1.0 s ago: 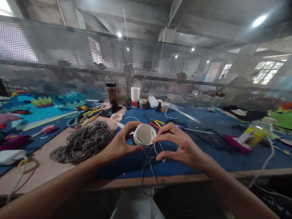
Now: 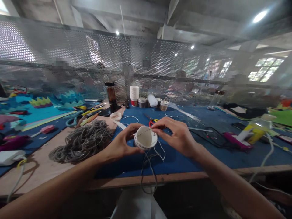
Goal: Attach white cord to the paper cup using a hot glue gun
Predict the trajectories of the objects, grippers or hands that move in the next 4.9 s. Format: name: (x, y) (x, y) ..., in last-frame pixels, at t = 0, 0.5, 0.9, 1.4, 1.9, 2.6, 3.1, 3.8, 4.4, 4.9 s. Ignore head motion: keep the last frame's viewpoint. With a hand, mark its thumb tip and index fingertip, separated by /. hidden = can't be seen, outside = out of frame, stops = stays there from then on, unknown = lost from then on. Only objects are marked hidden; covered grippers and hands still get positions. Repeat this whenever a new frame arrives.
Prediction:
right hand: (156, 131)/(153, 130) (155, 132)/(153, 130) (155, 131)/(153, 130) (155, 131)/(153, 130) (155, 131)/(153, 130) (156, 130)/(152, 129) (155, 131)/(152, 125) (155, 131)/(147, 127) stops

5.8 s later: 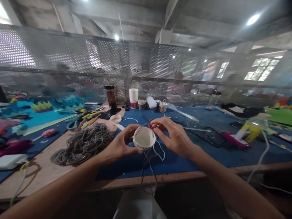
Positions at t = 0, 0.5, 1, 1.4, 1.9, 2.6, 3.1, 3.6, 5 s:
paper cup with handle: (144, 139) (143, 138) (143, 137) (142, 135) (135, 128) (134, 126) (136, 127) (136, 128) (137, 129)
blue hot glue gun: hidden (174, 126) (174, 126) (183, 120) (169, 114) (162, 128) stops
short piece of cord: (143, 125) (143, 124) (143, 122) (142, 121) (136, 114) (136, 114) (137, 115) stops
left hand: (143, 152)/(142, 129) (142, 150)/(141, 127) (141, 149)/(140, 126) (141, 148)/(140, 125) (138, 138)/(133, 120) (137, 135)/(132, 119) (138, 136)/(133, 120) (138, 138)/(134, 121) (139, 138)/(136, 120)
right hand: (157, 130)/(152, 124) (182, 129)/(182, 127) (177, 130)/(183, 135) (183, 121)/(182, 124) (167, 123)/(169, 130) (160, 134)/(163, 134) (160, 134)/(163, 134) (160, 133)/(167, 135) (160, 134)/(167, 136)

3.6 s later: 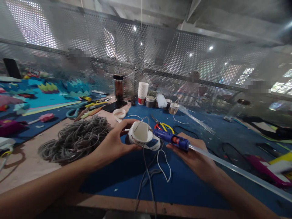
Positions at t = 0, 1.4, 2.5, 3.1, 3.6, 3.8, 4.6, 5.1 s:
paper cup with handle: (141, 134) (141, 135) (141, 136) (141, 135) (140, 143) (139, 145) stops
blue hot glue gun: (173, 140) (173, 140) (172, 140) (175, 135) (176, 131) (178, 127) (170, 132) (169, 134)
short piece of cord: (146, 117) (146, 118) (145, 118) (144, 117) (143, 120) (142, 122) (140, 127) (139, 127)
left hand: (142, 146)/(139, 123) (142, 147)/(142, 123) (142, 147)/(142, 124) (142, 147)/(141, 124) (141, 156)/(141, 132) (140, 149)/(140, 133) (138, 129)/(137, 131) (135, 125)/(136, 128)
right hand: (170, 146)/(179, 149) (170, 148)/(179, 150) (170, 147)/(178, 151) (171, 145)/(172, 145) (172, 138)/(176, 152) (173, 135)/(171, 145) (167, 140)/(159, 146) (164, 142)/(155, 146)

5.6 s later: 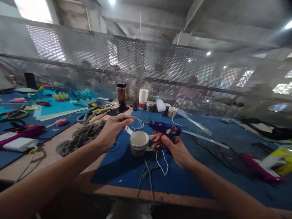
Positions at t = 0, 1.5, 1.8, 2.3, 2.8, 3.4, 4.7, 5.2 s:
blue hot glue gun: (167, 130) (176, 128) (176, 128) (176, 127) (176, 126) (175, 125) (175, 124) (170, 129)
short piece of cord: (138, 120) (139, 128) (139, 128) (138, 129) (138, 129) (138, 130) (137, 129) (136, 126)
right hand: (163, 136)/(157, 141) (167, 133)/(167, 139) (168, 132)/(168, 139) (168, 132)/(169, 143) (169, 132)/(171, 145) (169, 131)/(170, 145) (169, 129)/(170, 144) (164, 134)/(167, 148)

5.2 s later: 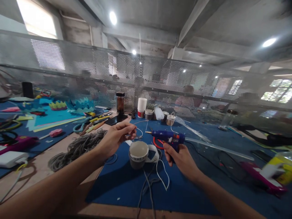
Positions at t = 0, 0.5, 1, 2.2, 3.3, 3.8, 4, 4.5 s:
blue hot glue gun: (170, 138) (166, 142) stops
right hand: (164, 144)/(168, 158) (160, 149)/(165, 161) (160, 149)/(165, 161) (160, 148)/(165, 161) (160, 149)/(161, 157) (161, 147)/(164, 159) stops

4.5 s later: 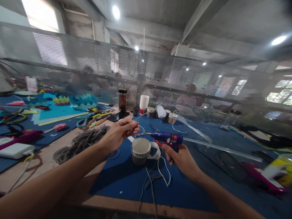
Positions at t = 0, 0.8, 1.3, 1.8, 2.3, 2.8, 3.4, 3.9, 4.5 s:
blue hot glue gun: (168, 139) (168, 139) (168, 140) (168, 140) (168, 140) (168, 140) (170, 139) (180, 128) (178, 129)
right hand: (163, 145)/(167, 157) (164, 145)/(168, 157) (163, 145)/(166, 155) (163, 145)/(166, 155) (162, 146)/(166, 156) (163, 145)/(166, 157) (164, 144)/(170, 160) (180, 132)/(178, 139) (173, 126)/(176, 133)

